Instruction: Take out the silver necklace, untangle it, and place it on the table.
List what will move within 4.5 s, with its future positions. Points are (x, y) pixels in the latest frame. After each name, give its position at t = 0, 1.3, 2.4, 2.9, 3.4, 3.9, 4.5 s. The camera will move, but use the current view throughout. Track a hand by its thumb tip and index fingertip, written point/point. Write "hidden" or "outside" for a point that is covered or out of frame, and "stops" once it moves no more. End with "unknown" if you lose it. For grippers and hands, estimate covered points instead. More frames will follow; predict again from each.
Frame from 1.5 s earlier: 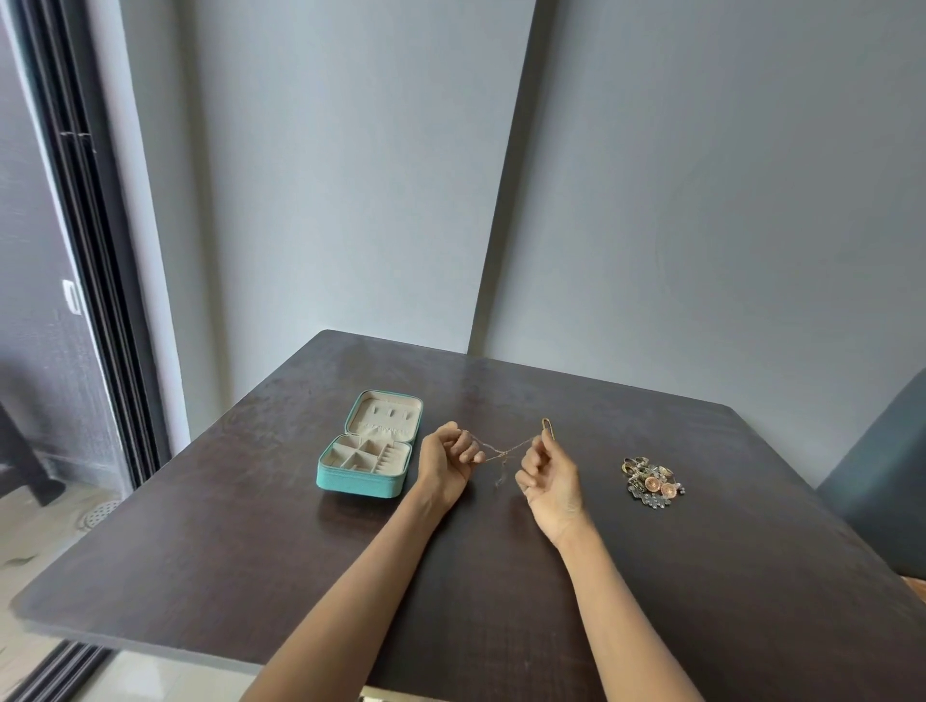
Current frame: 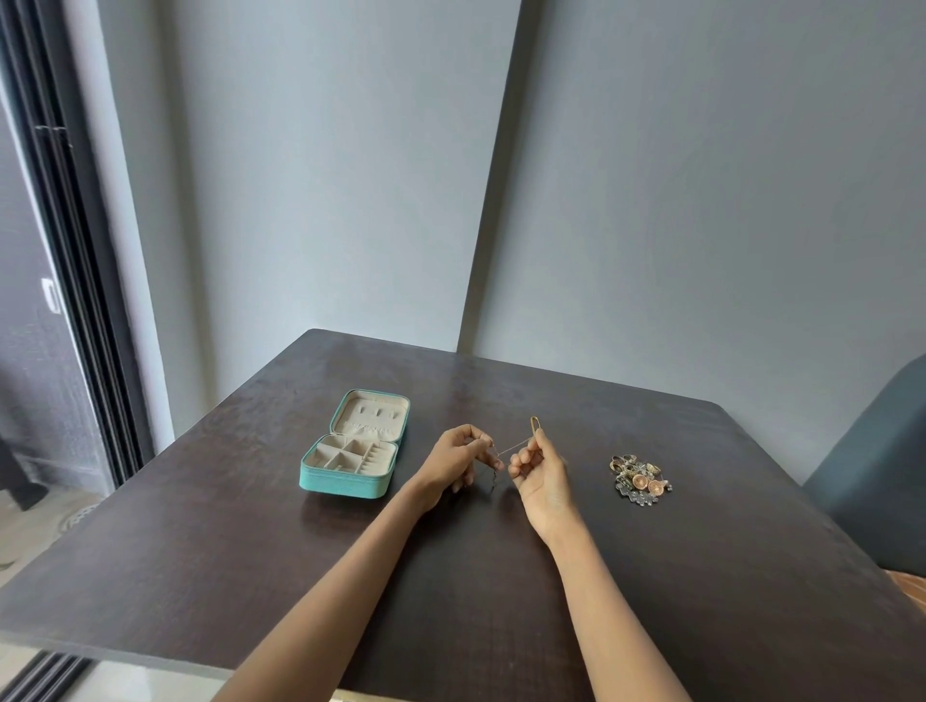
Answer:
left hand: (487, 441)/(486, 445) (500, 462)/(502, 467) (487, 440)/(490, 447) (485, 439)/(490, 447) (489, 443)/(493, 449) stops
right hand: (533, 431)/(530, 449) (537, 430)/(535, 448) (496, 447)/(495, 450) (499, 456)/(498, 464) (511, 448)/(510, 452) (498, 445)/(496, 449) (498, 445)/(495, 450)

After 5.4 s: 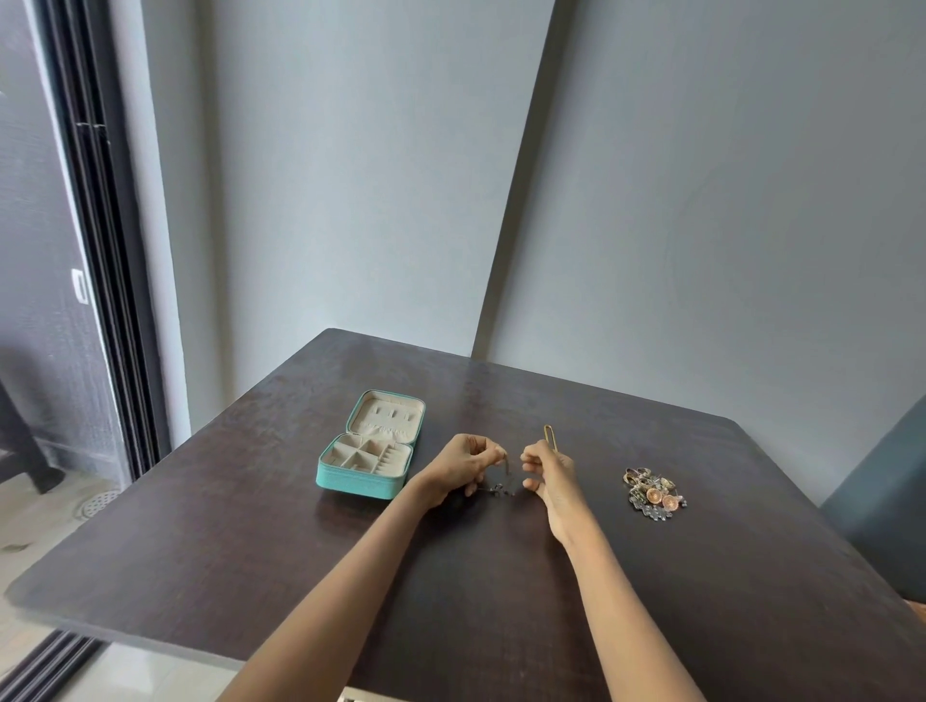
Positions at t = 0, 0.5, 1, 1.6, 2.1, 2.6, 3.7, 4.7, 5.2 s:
thin silver necklace: (505, 475) (495, 467) (505, 472) (493, 480) (501, 470) (503, 471) (499, 450) (495, 458) (500, 430)
left hand: (501, 452)/(502, 464) (503, 447)/(501, 460) (503, 456)/(507, 467) (493, 452)/(498, 468) (492, 441)/(496, 460) (499, 437)/(491, 450) (467, 442)/(469, 446) (469, 425)/(472, 437) (485, 427)/(490, 440)
right hand: (527, 451)/(523, 455) (505, 458)/(502, 461) (515, 454)/(508, 459) (498, 467)/(498, 477) (522, 454)/(518, 460) (514, 452)/(512, 456) (526, 448)/(521, 453) (517, 440)/(522, 446) (522, 409)/(528, 401)

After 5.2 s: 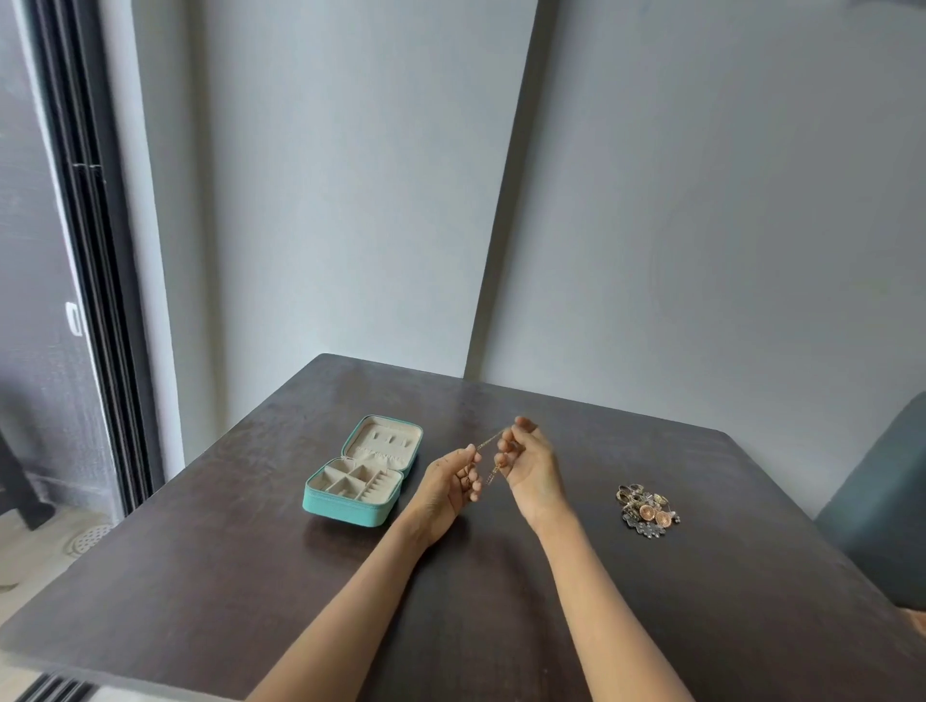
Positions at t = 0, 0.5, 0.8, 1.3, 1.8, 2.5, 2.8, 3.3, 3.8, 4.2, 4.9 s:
thin silver necklace: (491, 452) (489, 448) (503, 450) (506, 453) (504, 457) (510, 456) (511, 468) (507, 463) (507, 468) (502, 470) (518, 483)
left hand: (476, 450)/(481, 463) (486, 421)/(484, 437) (499, 434)/(496, 449) (507, 450)/(503, 441) (509, 481)/(507, 467) (507, 459)/(509, 460) (506, 470)/(506, 475) (509, 467)/(508, 464) (509, 464)/(508, 473) (499, 461)/(502, 469) (512, 468)/(506, 476)
right hand: (512, 431)/(517, 423) (496, 435)/(500, 460) (521, 430)/(503, 422) (553, 422)/(520, 415) (531, 435)/(513, 436) (540, 414)/(513, 419) (543, 421)/(511, 435) (538, 415)/(504, 432) (540, 419)/(506, 440) (542, 427)/(504, 455) (538, 428)/(527, 467)

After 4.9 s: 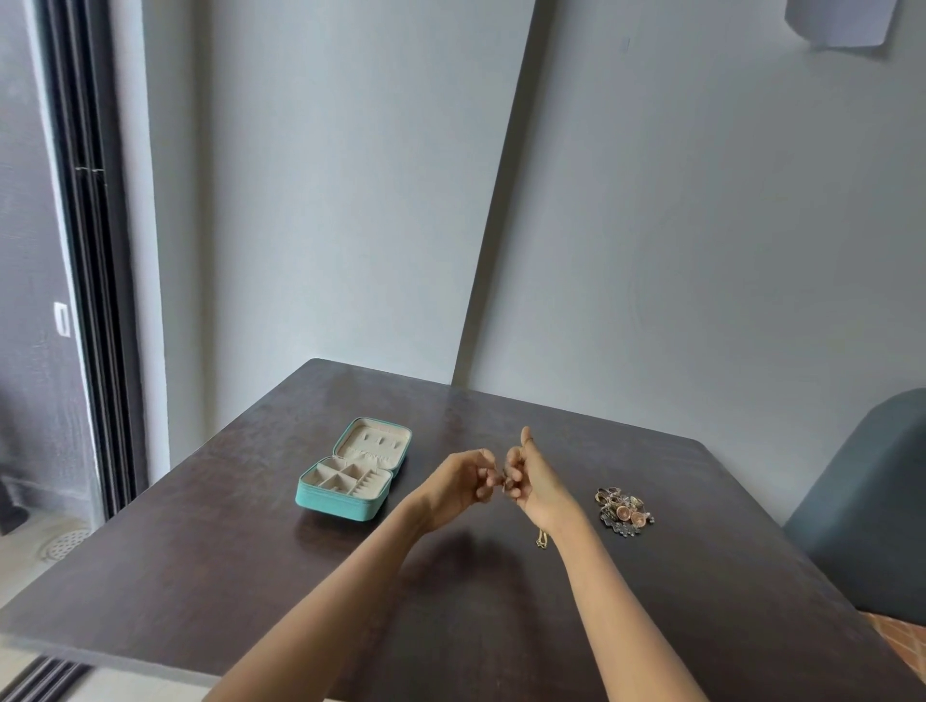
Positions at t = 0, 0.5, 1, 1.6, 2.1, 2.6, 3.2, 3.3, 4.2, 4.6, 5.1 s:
thin silver necklace: (502, 481) (492, 461) (507, 465) (493, 466) (495, 472) (495, 465) (514, 473) (511, 470) (493, 478) (496, 479) (495, 461)
left hand: (497, 466)/(491, 473) (485, 458)/(484, 461) (501, 467)/(499, 469) (482, 461)/(491, 462) (478, 452)/(476, 461) (485, 440)/(476, 458) (513, 475)/(509, 478) (508, 464)/(506, 470) (481, 467)/(476, 465) (482, 485)/(487, 483) (475, 462)/(474, 461)
right hand: (522, 429)/(511, 465) (523, 433)/(491, 451) (520, 427)/(488, 443) (533, 427)/(520, 471) (540, 429)/(526, 479) (538, 425)/(520, 482) (532, 428)/(541, 483) (531, 429)/(542, 483) (516, 446)/(523, 499) (524, 443)/(517, 481) (531, 446)/(505, 460)

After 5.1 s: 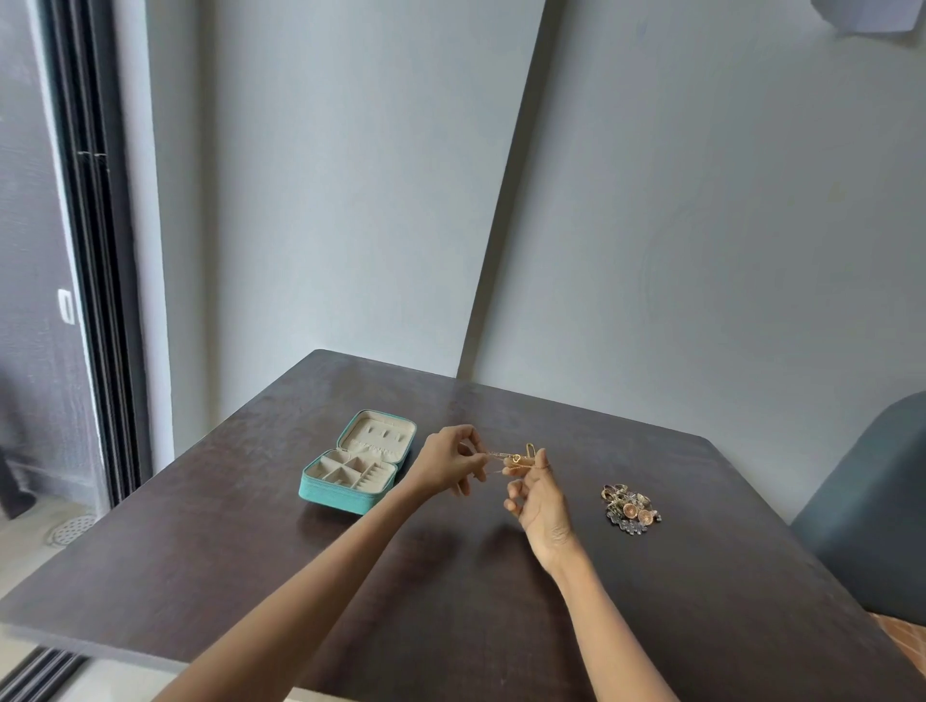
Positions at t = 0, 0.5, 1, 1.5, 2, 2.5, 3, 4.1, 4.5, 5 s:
thin silver necklace: (501, 457) (509, 480) (509, 465) (499, 464) (495, 467) (502, 478) (486, 469) (493, 482) (487, 489) (476, 491)
left hand: (481, 458)/(479, 457) (503, 489)/(491, 464) (492, 458)/(490, 456) (500, 456)/(495, 461) (490, 458)/(490, 462) (501, 465)/(499, 466) (485, 445)/(491, 439) (496, 469)/(496, 467) (492, 476)/(493, 480) (484, 466)/(486, 471)
right hand: (539, 443)/(511, 456) (551, 454)/(527, 449) (567, 447)/(557, 474) (522, 457)/(534, 461) (500, 457)/(497, 466) (507, 461)/(502, 464) (497, 472)/(491, 464) (511, 464)/(514, 473) (502, 472)/(502, 478) (501, 472)/(494, 479)

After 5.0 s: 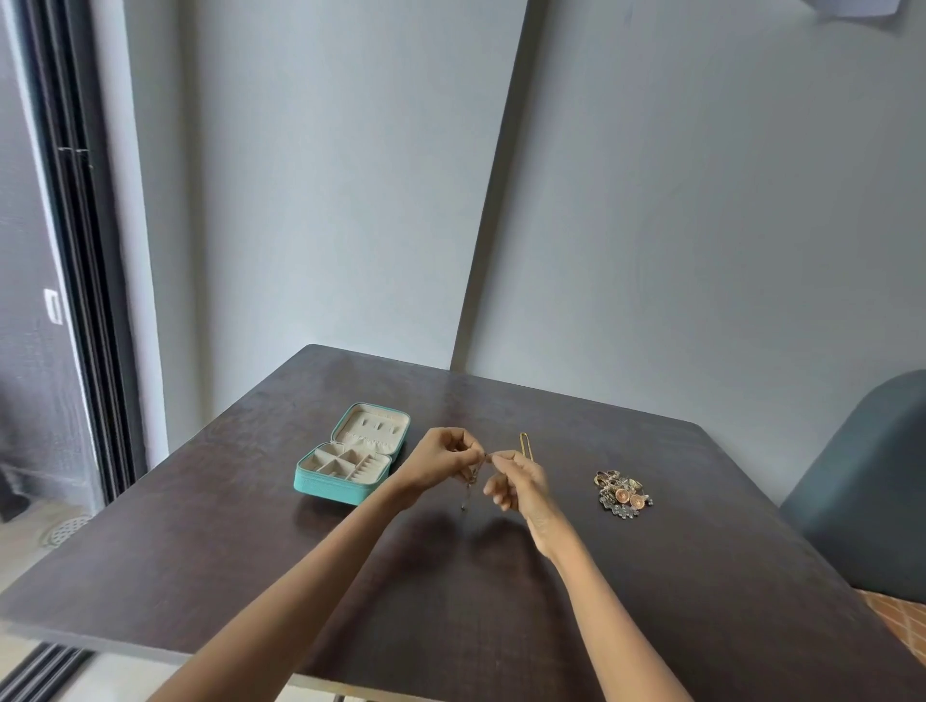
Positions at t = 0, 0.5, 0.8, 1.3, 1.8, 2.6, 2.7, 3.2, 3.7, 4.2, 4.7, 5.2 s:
left hand: (478, 454)/(479, 460) (482, 464)/(478, 470) (481, 466)/(479, 474) (478, 459)/(478, 468) (473, 463)/(474, 472) (482, 471)/(479, 478) (481, 470)/(478, 476) (478, 472)/(477, 477) (476, 475)/(475, 484) (469, 464)/(477, 478) (474, 465)/(476, 465) (491, 479)/(486, 480)
right hand: (494, 460)/(487, 467) (490, 466)/(489, 469) (490, 465)/(488, 473) (489, 463)/(490, 469) (483, 468)/(478, 467) (488, 479)/(492, 479) (488, 481)/(492, 482) (486, 477)/(484, 478) (487, 477)/(494, 480) (488, 468)/(486, 481) stops

